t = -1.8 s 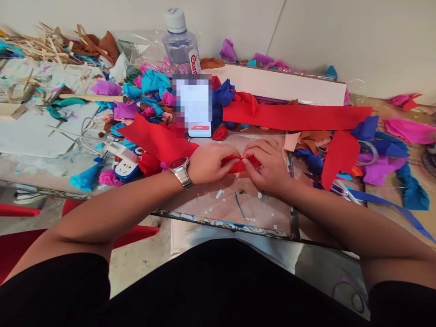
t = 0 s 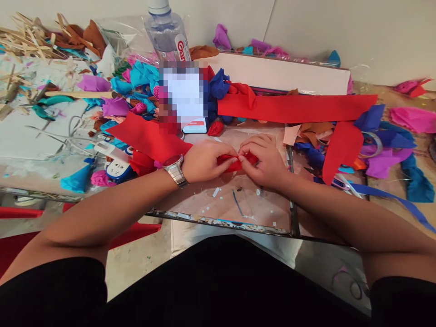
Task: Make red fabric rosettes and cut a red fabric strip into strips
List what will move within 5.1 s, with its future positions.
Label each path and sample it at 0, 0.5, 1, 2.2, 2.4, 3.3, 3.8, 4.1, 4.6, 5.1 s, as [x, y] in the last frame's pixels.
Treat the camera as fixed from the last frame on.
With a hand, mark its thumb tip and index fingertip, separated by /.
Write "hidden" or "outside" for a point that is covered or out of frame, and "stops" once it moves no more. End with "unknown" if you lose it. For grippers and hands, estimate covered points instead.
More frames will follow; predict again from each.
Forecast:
left hand: [234, 160]/[234, 160] [229, 155]/[231, 157] [225, 155]/[229, 155] [219, 152]/[225, 151] [228, 163]/[229, 163] [225, 160]/[227, 164] [227, 160]/[223, 165] [225, 158]/[223, 165] [226, 159]/[228, 164] [227, 159]/[229, 165]

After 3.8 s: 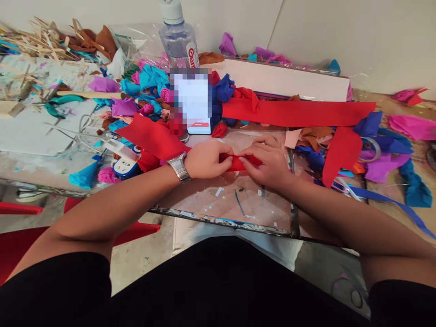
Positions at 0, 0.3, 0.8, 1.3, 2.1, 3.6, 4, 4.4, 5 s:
red fabric strip: [236, 164] [235, 163] [234, 164] [234, 164] [233, 159] [228, 153] [228, 158] [232, 169] [233, 168]
left hand: [231, 160]/[226, 165] [229, 158]/[226, 165] [230, 159]/[231, 164] [231, 159]/[232, 165] [233, 152]/[230, 159] [229, 140]/[222, 146] [231, 144]/[224, 154] [236, 160]/[234, 164] [236, 160]/[231, 167]
right hand: [241, 157]/[239, 157] [242, 156]/[240, 156] [241, 159]/[238, 159] [242, 160]/[236, 159] [240, 161]/[240, 156] [260, 145]/[257, 148] [259, 148]/[256, 142] [243, 158]/[240, 156] [242, 158]/[239, 157]

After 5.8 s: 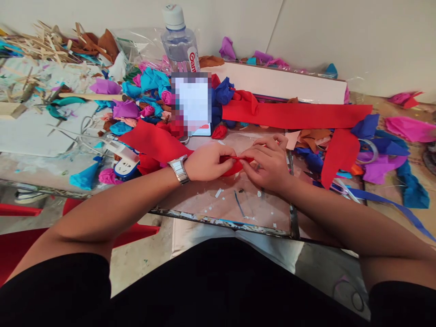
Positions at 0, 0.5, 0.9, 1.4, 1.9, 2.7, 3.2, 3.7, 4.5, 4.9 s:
red fabric strip: [233, 169] [232, 169] [231, 170] [232, 167] [230, 160] [239, 149] [241, 131] [191, 137] [238, 165] [238, 167]
left hand: [234, 163]/[233, 169] [233, 160]/[235, 166] [238, 158]/[233, 166] [234, 161]/[234, 166] [235, 161]/[234, 162] [226, 149]/[229, 151] [183, 119]/[175, 126] [145, 108]/[130, 104] [244, 164]/[242, 154] [230, 162]/[227, 162]
right hand: [242, 160]/[240, 159] [243, 159]/[239, 160] [243, 160]/[240, 161] [243, 161]/[240, 158] [242, 159]/[242, 159] [270, 138]/[267, 142] [315, 121]/[312, 129] [252, 147]/[254, 149] [255, 159]/[249, 160] [260, 167]/[247, 161]

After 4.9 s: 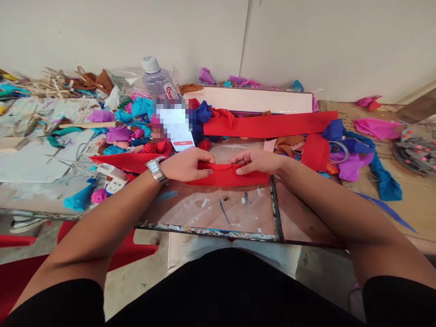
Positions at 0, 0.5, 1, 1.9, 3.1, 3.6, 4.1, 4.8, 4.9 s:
left hand: [210, 172]/[208, 172] [224, 170]/[215, 174] [217, 167]/[209, 172] [216, 167]/[213, 171] [216, 165]/[212, 169] [215, 172]/[213, 175] stops
right hand: [235, 175]/[227, 170] [237, 179]/[224, 168] [244, 172]/[232, 161] [234, 161]/[231, 161] [241, 167]/[236, 171] [247, 173]/[241, 180] [246, 168]/[235, 169] [244, 164]/[238, 166] [244, 164]/[240, 168]

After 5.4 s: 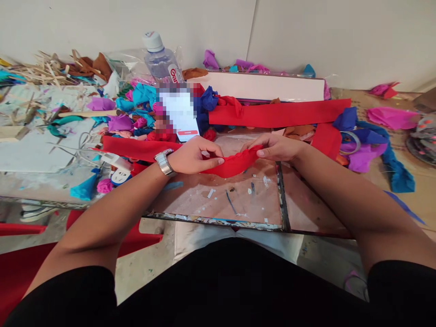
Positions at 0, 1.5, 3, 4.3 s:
red fabric strip: [226, 167] [228, 167] [222, 172] [219, 172]
right hand: [256, 156]/[249, 162] [266, 170]/[249, 169] [230, 162]/[230, 163] [232, 162]/[229, 161]

